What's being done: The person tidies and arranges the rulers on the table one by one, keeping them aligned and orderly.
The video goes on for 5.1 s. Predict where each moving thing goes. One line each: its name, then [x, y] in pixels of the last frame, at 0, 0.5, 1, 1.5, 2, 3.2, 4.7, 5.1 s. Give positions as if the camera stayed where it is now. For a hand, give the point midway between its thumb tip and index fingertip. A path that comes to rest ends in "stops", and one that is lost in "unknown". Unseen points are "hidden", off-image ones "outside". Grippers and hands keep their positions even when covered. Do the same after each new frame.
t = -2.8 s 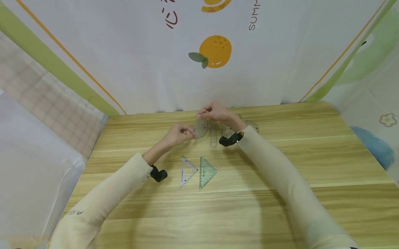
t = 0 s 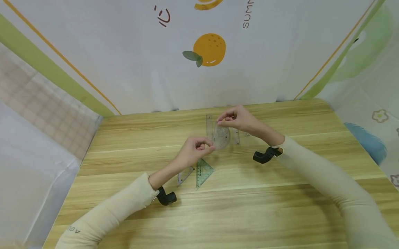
large clear protractor: [221, 138] [224, 142] [224, 143] [224, 150] [225, 155] [224, 165] [225, 172] [224, 172]
left hand: [211, 149] [214, 154] [213, 155] [214, 163] [216, 169] [215, 180] [215, 186] [215, 187]
right hand: [215, 124] [217, 128] [219, 130] [218, 137] [219, 142] [216, 154] [217, 160] [217, 161]

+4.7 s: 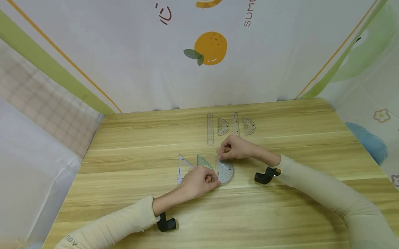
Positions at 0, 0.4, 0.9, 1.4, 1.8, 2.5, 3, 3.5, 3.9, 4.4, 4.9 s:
left hand: [216, 185] [216, 185] [216, 186] [215, 186] [215, 185] [214, 178] [212, 171] [211, 162] [212, 156] [212, 149] [211, 146]
right hand: [218, 159] [218, 160] [217, 160] [216, 160] [216, 159] [216, 156] [218, 152] [220, 147] [221, 142] [221, 138] [221, 134]

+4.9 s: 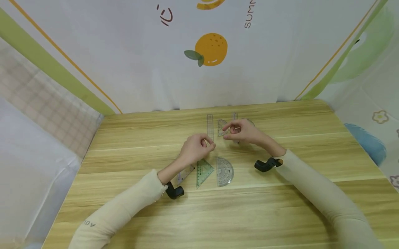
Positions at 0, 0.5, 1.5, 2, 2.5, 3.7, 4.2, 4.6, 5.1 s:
left hand: [211, 146] [212, 143] [213, 137] [213, 136] [212, 136] [213, 133] [216, 131] stops
right hand: [221, 135] [220, 132] [218, 125] [218, 123] stops

